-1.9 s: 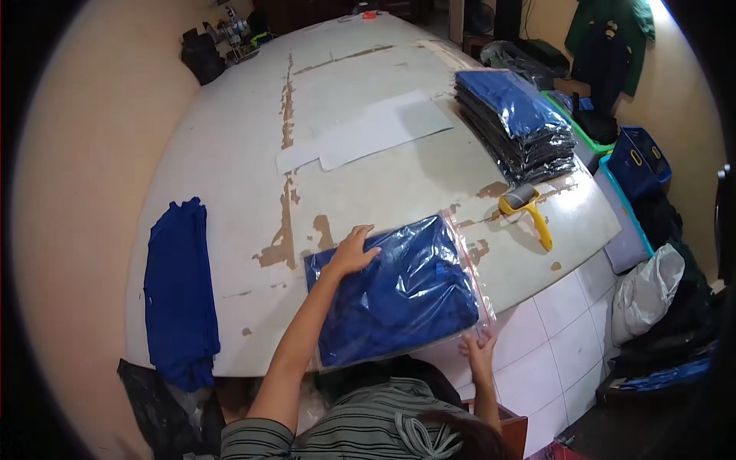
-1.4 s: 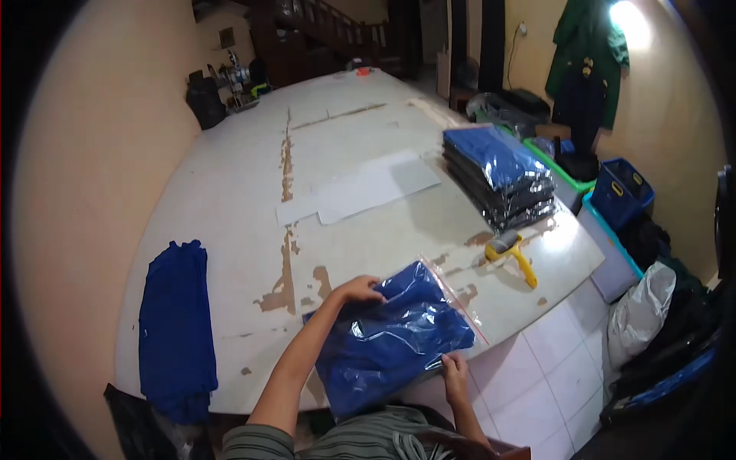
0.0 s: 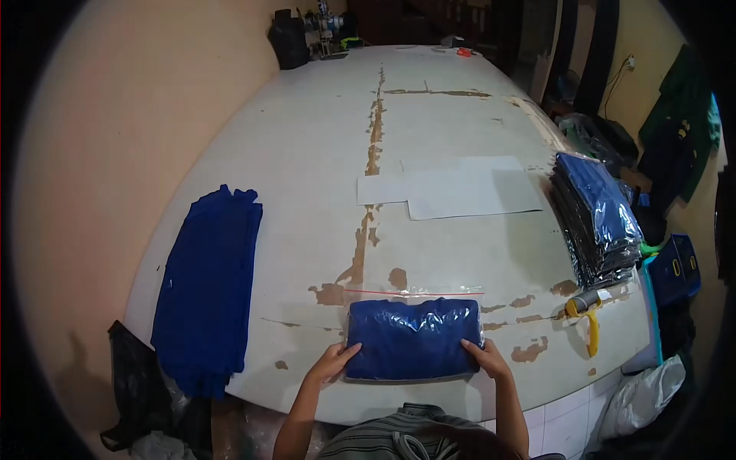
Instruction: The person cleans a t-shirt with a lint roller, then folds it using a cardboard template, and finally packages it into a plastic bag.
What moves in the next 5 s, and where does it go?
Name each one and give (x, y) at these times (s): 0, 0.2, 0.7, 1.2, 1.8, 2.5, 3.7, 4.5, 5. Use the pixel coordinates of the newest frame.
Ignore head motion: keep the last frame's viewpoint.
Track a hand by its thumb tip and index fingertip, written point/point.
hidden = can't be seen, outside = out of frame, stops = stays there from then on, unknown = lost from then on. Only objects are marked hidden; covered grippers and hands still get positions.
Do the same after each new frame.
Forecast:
left hand: (359, 345)/(363, 352) (359, 347)/(360, 355) (351, 347)/(347, 351) (399, 315)/(388, 293) unknown
right hand: (462, 346)/(461, 351) (469, 349)/(468, 349) (475, 346)/(481, 335) (418, 316)/(427, 297) (418, 317)/(426, 297) (420, 294)/(417, 292) (423, 299)/(421, 298) (419, 296)/(423, 280) (418, 295)/(421, 281)

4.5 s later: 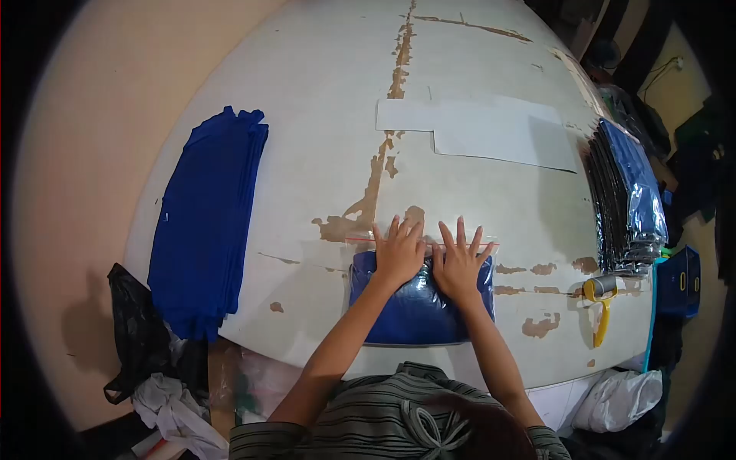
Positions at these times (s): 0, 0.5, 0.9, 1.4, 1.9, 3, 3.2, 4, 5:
blue t-shirt in clear plastic bag: (422, 296) (424, 262) (423, 236) (421, 279) (428, 288) (430, 257) (433, 268) (453, 366) (440, 375)
left hand: (424, 241)/(421, 222) (420, 238)/(416, 225) (420, 238)/(414, 225) (366, 226)/(363, 213) (414, 308)/(406, 276) (423, 261)/(419, 242) (420, 258)/(419, 242) (347, 330)/(340, 323) (366, 373)/(360, 369)
right hand: (438, 246)/(445, 227) (437, 244)/(441, 228) (434, 243)/(440, 229) (481, 232)/(476, 217) (425, 315)/(446, 281) (426, 264)/(436, 242) (427, 260)/(436, 238) (517, 331)/(520, 320) (463, 394)/(472, 393)

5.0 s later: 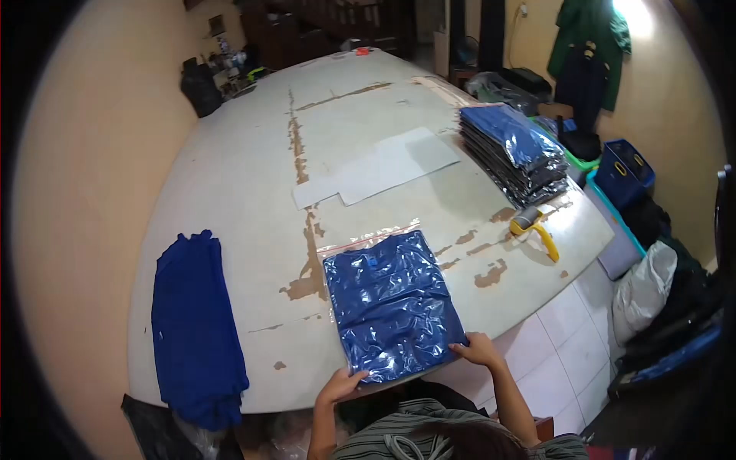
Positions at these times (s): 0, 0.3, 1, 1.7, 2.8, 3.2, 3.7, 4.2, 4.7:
blue t-shirt in clear plastic bag: (391, 306) (406, 372) (500, 119) (518, 130) (510, 131) stops
blue t-shirt: (195, 327) (195, 327) (195, 327) (195, 327) (195, 327) (195, 327) (189, 341) outside (300, 219)
left hand: (367, 371)/(363, 374) (306, 381)/(314, 367) (472, 59)/(474, 66) (526, 158)/(522, 164) (371, 379)/(349, 364) (295, 386)/(288, 377) (194, 380)/(193, 381) unknown
right hand: (454, 348)/(464, 347) (515, 373)/(508, 373) (572, 90)/(568, 92) (560, 145)/(564, 152) (387, 373)/(376, 355) (366, 381)/(352, 367) (288, 361)/(271, 345) (266, 347)/(242, 345) (504, 117)/(492, 101)

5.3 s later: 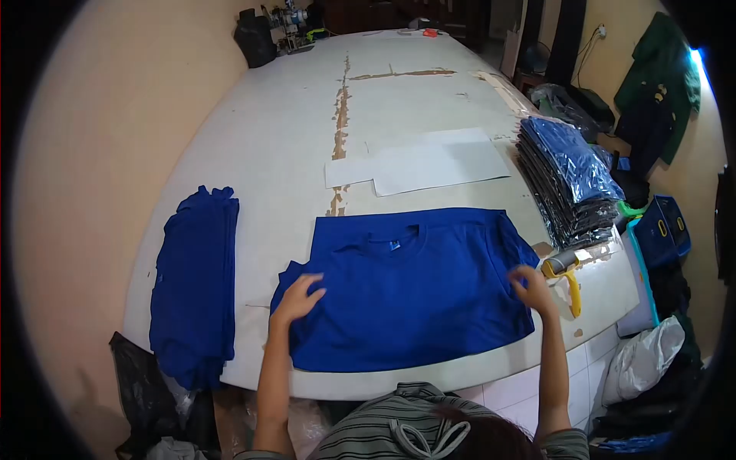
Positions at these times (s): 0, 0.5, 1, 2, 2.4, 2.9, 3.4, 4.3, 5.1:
blue t-shirt: (408, 293) (407, 291) (385, 168) (336, 271) (311, 274) (351, 274) (360, 291) (400, 284) (360, 299)
yellow lint roller: (566, 274) (566, 274) (566, 274) (566, 274) (566, 274) (566, 274) (566, 274) (566, 274) (429, 332)
left hand: (323, 292)/(321, 276) (309, 284)/(299, 276) unknown
right hand: (515, 283)/(513, 280) (493, 230)/(493, 225) unknown

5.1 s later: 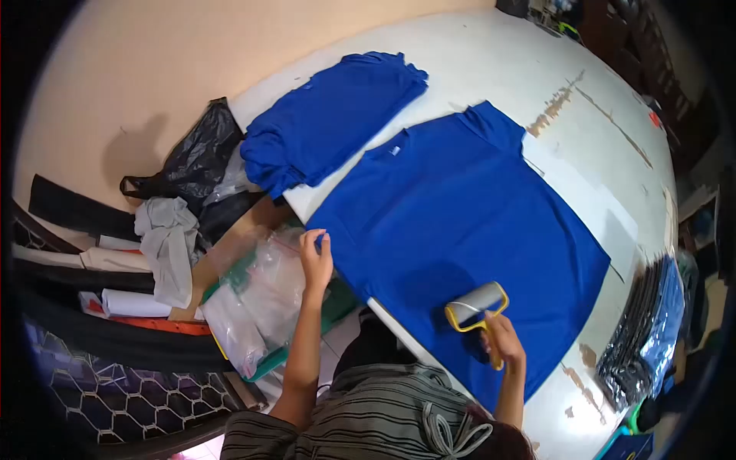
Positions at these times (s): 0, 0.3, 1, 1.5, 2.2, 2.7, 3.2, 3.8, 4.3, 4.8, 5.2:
blue t-shirt: (466, 242) (454, 221) (454, 231) (456, 233) (461, 251) (466, 260) (463, 268) (464, 261) stops
yellow lint roller: (483, 320) (354, 193) (352, 189) (507, 360) (486, 343) (390, 228) (482, 408) (557, 313) (573, 309) (588, 264) (521, 339)
left hand: (328, 236)/(324, 231) (317, 212)/(314, 206) (317, 216)/(312, 203) (328, 200)/(320, 196) (343, 189)/(332, 190) (342, 189)/(332, 191) (341, 190)/(331, 189) (460, 361)/(468, 350) (483, 346)/(477, 344) (460, 345)/(455, 345) (436, 374)/(446, 360)
right hand: (488, 312)/(485, 329) (359, 189)/(367, 209) (357, 185)/(364, 203) (507, 363)/(508, 375) (486, 350)/(493, 372) (381, 230)/(386, 249) (479, 415)/(467, 432) (562, 309)/(544, 317) (571, 307)/(552, 314) (595, 256)/(583, 260) (522, 336)/(505, 349)

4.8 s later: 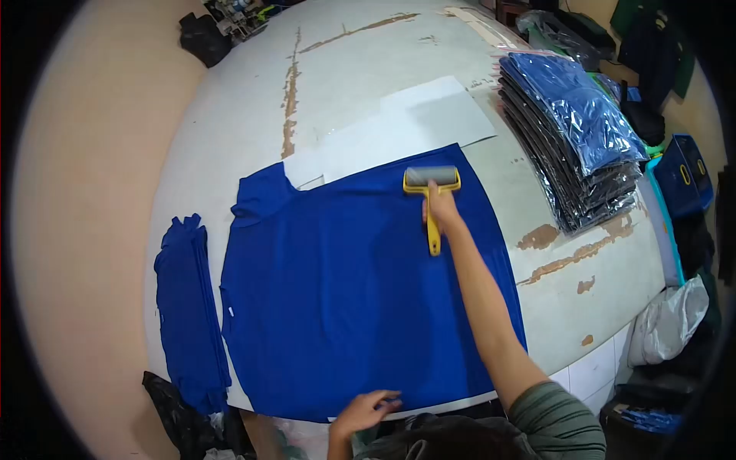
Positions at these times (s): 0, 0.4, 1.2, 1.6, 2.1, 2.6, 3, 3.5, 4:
yellow lint roller: (432, 194) (425, 365) (396, 315) (410, 202) (390, 403) (390, 279) (384, 389) (372, 272) (382, 274)
left hand: (395, 401)/(397, 397) (401, 436)/(404, 414) (281, 419)/(284, 421) (285, 405)/(289, 408) (287, 413)/(291, 415) (287, 436)/(292, 436) (297, 442)/(302, 444) (308, 441)/(314, 443) (239, 407)/(236, 407)
right hand: (428, 180)/(424, 198) (427, 353)/(429, 372) (401, 316)/(394, 322) (414, 194)/(406, 205) (396, 402)/(387, 408) (392, 270)/(385, 282) (388, 392)/(384, 396) (375, 269)/(372, 282) (386, 270)/(385, 287)

